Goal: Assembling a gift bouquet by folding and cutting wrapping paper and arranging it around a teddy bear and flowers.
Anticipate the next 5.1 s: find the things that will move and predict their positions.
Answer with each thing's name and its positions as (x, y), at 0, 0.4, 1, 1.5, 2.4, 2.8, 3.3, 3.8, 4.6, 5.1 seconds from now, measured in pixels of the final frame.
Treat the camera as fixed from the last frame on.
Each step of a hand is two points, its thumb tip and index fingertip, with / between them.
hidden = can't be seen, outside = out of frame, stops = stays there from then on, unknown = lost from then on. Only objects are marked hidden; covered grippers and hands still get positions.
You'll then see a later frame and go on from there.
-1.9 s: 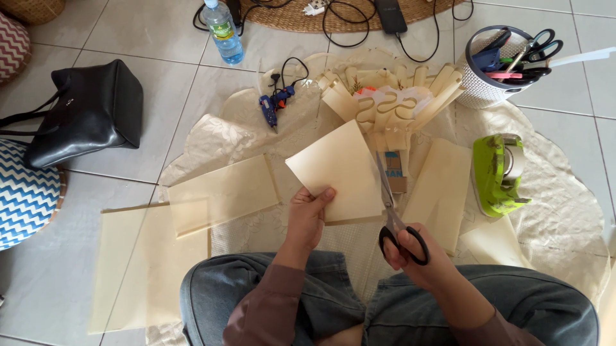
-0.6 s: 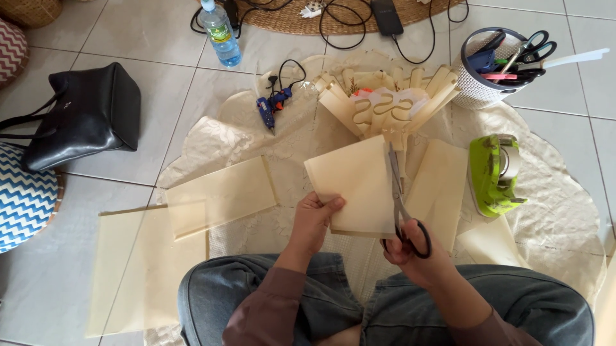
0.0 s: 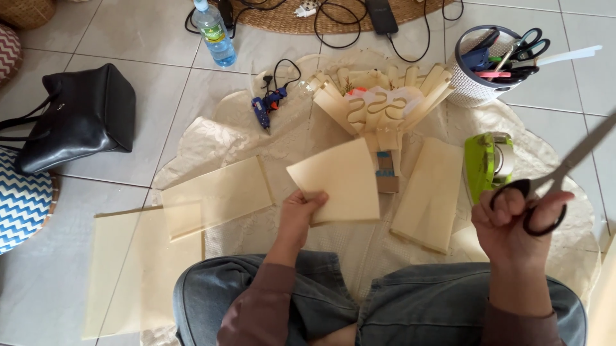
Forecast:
black-handled scissors: (552, 180) (383, 232) (392, 232) (399, 233) stops
small cream wrapping paper square: (339, 182) (281, 165) (258, 179) stops
small cream wrapping paper square: hidden hidden (236, 183) (326, 181) (368, 177) (384, 187) (377, 178) (353, 196) (369, 189) (389, 185)
left hand: (325, 197)/(320, 189) (272, 178)/(258, 176) (241, 190)/(235, 195) (322, 200)/(330, 201) (313, 175)/(329, 164) (361, 202)/(360, 195) (367, 199)/(331, 169) (356, 191)/(350, 179) (348, 191)/(343, 177) (364, 188)/(372, 182)
right hand: (579, 202)/(518, 216) (386, 238)/(393, 242) (403, 240)/(409, 233) (383, 216)/(387, 212) (389, 187)/(400, 181) (395, 191)/(395, 182) (397, 186)/(404, 177) (376, 200)/(393, 166) (378, 194)/(387, 188) (388, 195)/(387, 191)

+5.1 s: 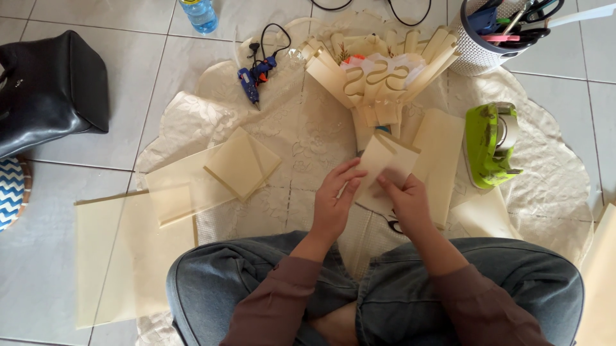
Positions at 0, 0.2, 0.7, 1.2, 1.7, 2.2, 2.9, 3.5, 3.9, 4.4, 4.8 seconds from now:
small cream wrapping paper square: (385, 173) (379, 171) (372, 178) (390, 171) (593, 148) outside (458, 173) (369, 182) (361, 185) (367, 193) (371, 194)
left hand: (358, 179)/(367, 172) (370, 184)/(359, 170) (372, 185)/(351, 166) (398, 184)/(373, 161) outside/(604, 151) outside (451, 173)/(448, 168) (370, 189)/(358, 183) (364, 187)/(353, 182) (365, 199)/(359, 188) (372, 205)/(364, 192)
right hand: (383, 181)/(382, 178) (383, 185)/(382, 180) (386, 186)/(384, 180) (396, 185)/(395, 169) (576, 180)/(577, 166) outside (470, 194)/(485, 168) (376, 201)/(380, 178) (378, 196)/(374, 173) (383, 194)/(385, 173) (380, 196)/(385, 190)

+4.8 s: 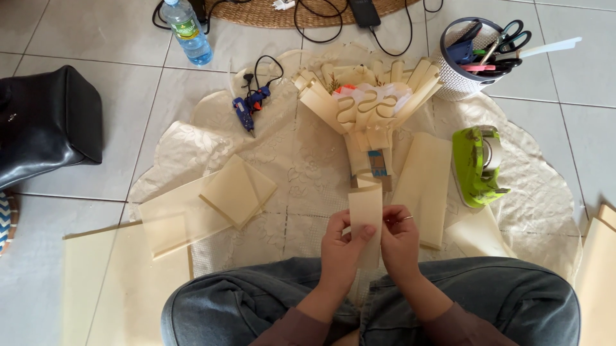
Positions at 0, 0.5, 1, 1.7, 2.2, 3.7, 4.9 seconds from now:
small cream wrapping paper square: (238, 191) (238, 191) (238, 191) (238, 191) (238, 191) (346, 199) (350, 202)
small cream wrapping paper square: (367, 219) (368, 214) (362, 212) (373, 213) (366, 205) (303, 226) (303, 226)
left hand: (369, 232)/(361, 219) (370, 230)/(364, 224) (373, 223)/(347, 213) (353, 216)/(352, 197) (349, 214)/(341, 194) (326, 204)/(309, 186) (354, 209)/(350, 195)
right hand: (376, 221)/(380, 215) (373, 226)/(367, 213) (375, 221)/(362, 230) (379, 219)/(371, 207) (377, 218)/(368, 208) (366, 203)/(375, 204) (353, 217)/(349, 215)

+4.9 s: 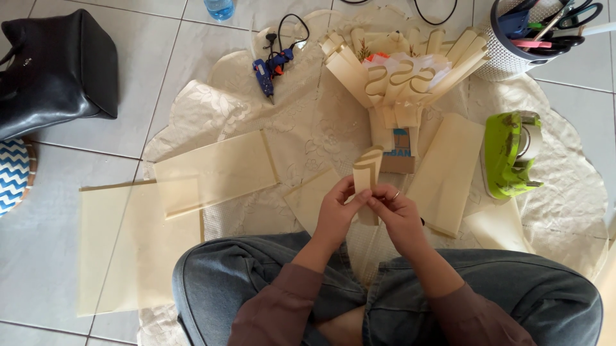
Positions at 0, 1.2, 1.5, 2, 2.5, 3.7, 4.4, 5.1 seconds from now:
small cream wrapping paper square: (367, 183) (363, 180) (366, 180) (365, 188) (453, 123) (438, 117) (390, 163) (397, 181)
cream-wrapped teddy bear bouquet: (398, 89) (398, 89) (398, 89) (398, 89) (398, 89) (398, 89) (357, 107) (348, 113)
left hand: (371, 191)/(367, 176) (365, 185)/(362, 175) (370, 189)/(362, 177) (365, 190)/(360, 186) (342, 184)/(341, 179) (357, 178)/(349, 168) (350, 192)/(333, 173) (402, 172)/(389, 175)
right hand: (368, 199)/(364, 196) (369, 196)/(373, 192) (373, 194)/(379, 190) (367, 196)/(369, 192) (452, 135)/(456, 127) (435, 120)/(441, 125) (388, 160)/(389, 163) (403, 187)/(405, 177)

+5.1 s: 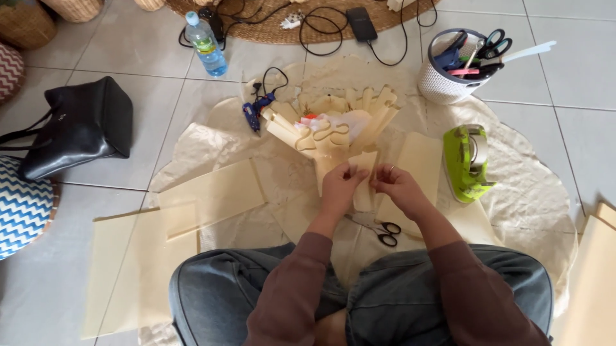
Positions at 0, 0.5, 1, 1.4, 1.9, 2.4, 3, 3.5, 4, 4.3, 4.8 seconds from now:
small cream wrapping paper square: (363, 179) (366, 173) (377, 156) (354, 148) (355, 146) stops
left hand: (367, 172)/(358, 177) (367, 170)/(358, 161) (348, 160)/(348, 150) (341, 149)/(346, 135) (349, 154)/(346, 151) (349, 150)/(348, 142) (348, 153)/(345, 145) (352, 152)/(343, 144) (347, 152)/(347, 147) (347, 152)/(347, 144) (351, 154)/(339, 144)
right hand: (369, 185)/(371, 177) (376, 173)/(374, 170) (378, 161)/(383, 154) (355, 152)/(363, 146) (354, 148)/(359, 148) (355, 151)/(363, 143) (357, 147)/(364, 146) (357, 147)/(363, 145) (353, 150)/(356, 148) (353, 153)/(354, 149) (356, 151)/(363, 145)

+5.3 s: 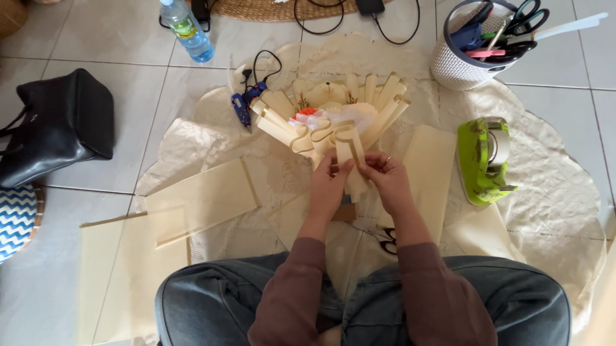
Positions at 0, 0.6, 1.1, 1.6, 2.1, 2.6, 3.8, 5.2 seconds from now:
small cream wrapping paper square: (350, 158) (334, 209) (338, 236) (336, 228) (327, 217) (332, 204) (354, 147) (351, 146)
left hand: (353, 160)/(349, 159) (340, 198)/(333, 194) (348, 228)/(341, 219) (342, 218)/(340, 216) (326, 203)/(328, 207) (335, 192)/(332, 191) (347, 157)/(338, 157) (348, 160)/(354, 144)
right hand: (357, 167)/(361, 159) (344, 230)/(347, 217) (351, 241)/(356, 235) (347, 242)/(352, 229) (345, 237)/(354, 231) (349, 225)/(347, 216) (356, 159)/(360, 152) (355, 158)/(358, 155)

